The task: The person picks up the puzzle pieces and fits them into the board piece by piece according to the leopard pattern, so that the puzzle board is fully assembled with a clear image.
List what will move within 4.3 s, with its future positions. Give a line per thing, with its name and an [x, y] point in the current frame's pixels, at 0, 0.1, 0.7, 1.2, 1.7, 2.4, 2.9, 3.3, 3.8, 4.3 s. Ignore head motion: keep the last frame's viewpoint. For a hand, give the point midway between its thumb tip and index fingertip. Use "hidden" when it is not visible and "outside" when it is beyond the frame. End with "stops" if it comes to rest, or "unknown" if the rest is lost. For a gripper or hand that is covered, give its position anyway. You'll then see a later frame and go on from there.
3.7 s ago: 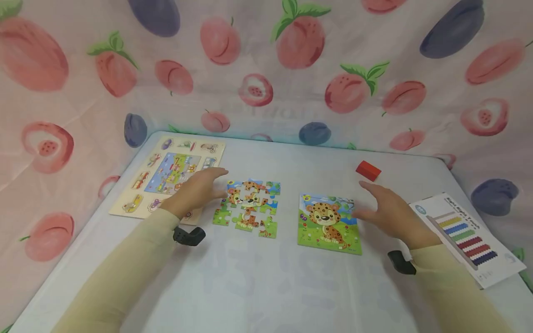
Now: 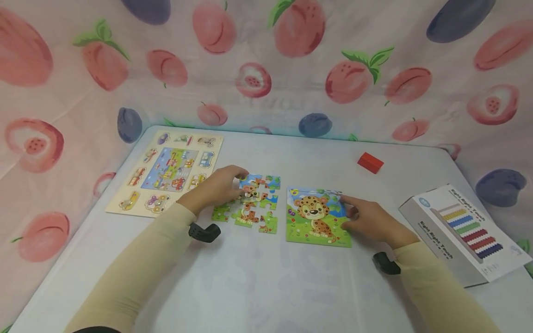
sky and ear corner puzzle piece: [249, 184] [253, 185] [278, 193] [293, 196] stops
left hand: [249, 183] [253, 184] [278, 193] [291, 197] [294, 197] stops

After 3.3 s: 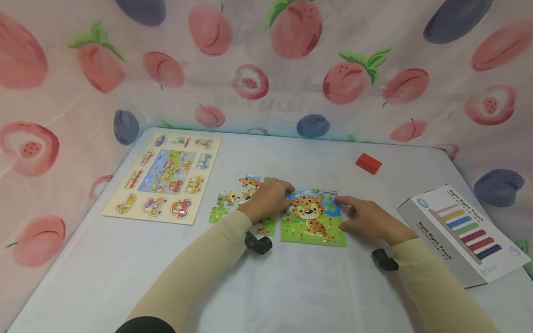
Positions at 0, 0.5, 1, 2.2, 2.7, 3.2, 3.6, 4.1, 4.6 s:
left hand: [295, 197] [293, 196] [292, 194] [299, 198] [298, 196] [295, 195] [273, 193] [249, 189] [253, 180]

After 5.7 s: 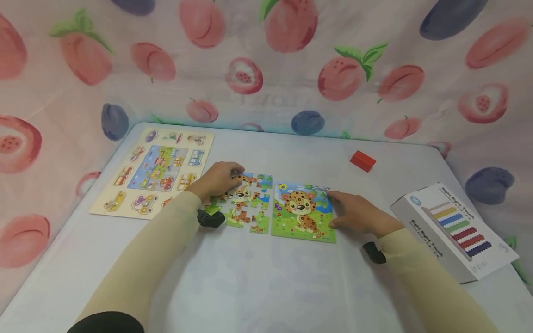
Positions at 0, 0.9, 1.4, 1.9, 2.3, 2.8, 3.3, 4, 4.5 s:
leopard forehead puzzle piece: [247, 179] [246, 177] [258, 173] [278, 180] [293, 187] [304, 192] stops
left hand: [245, 177] [244, 175] [257, 171] [277, 179] [292, 186] [301, 191] stops

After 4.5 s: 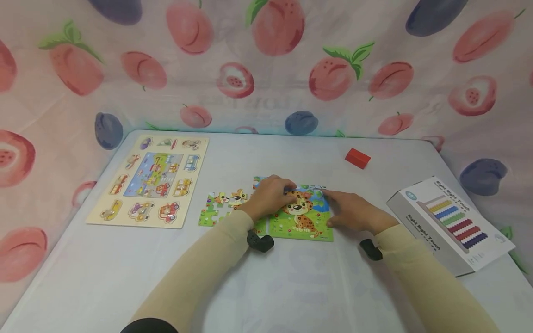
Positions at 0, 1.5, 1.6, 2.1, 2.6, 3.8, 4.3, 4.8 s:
blue and green corner puzzle piece: [259, 180] [259, 180] [259, 180] [261, 182] [263, 183] [261, 183] [261, 180] [281, 187]
left hand: [299, 194] [295, 192] [293, 191] [278, 187] [265, 184] [259, 182] [259, 178] [278, 185]

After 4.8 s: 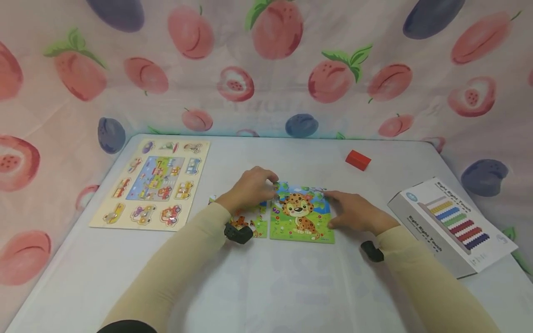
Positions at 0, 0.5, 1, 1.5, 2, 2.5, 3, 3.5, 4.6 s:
blue and green corner puzzle piece: [281, 189] [304, 194] [313, 198] [317, 198] stops
left hand: [279, 187] [298, 194] [306, 196] [311, 196] [317, 196] [315, 195] [313, 195] [314, 196] [279, 192]

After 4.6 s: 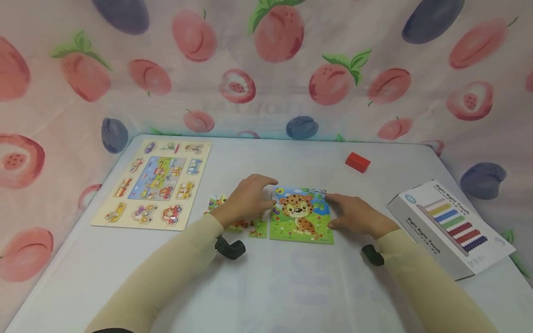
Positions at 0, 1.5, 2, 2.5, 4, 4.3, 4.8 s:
leopard cheek edge puzzle piece: hidden [220, 201] [219, 201] [220, 200] [238, 203] [254, 206] [271, 210]
left hand: [279, 193] [221, 196] [215, 200] [216, 199] [236, 204] [251, 206] [267, 209]

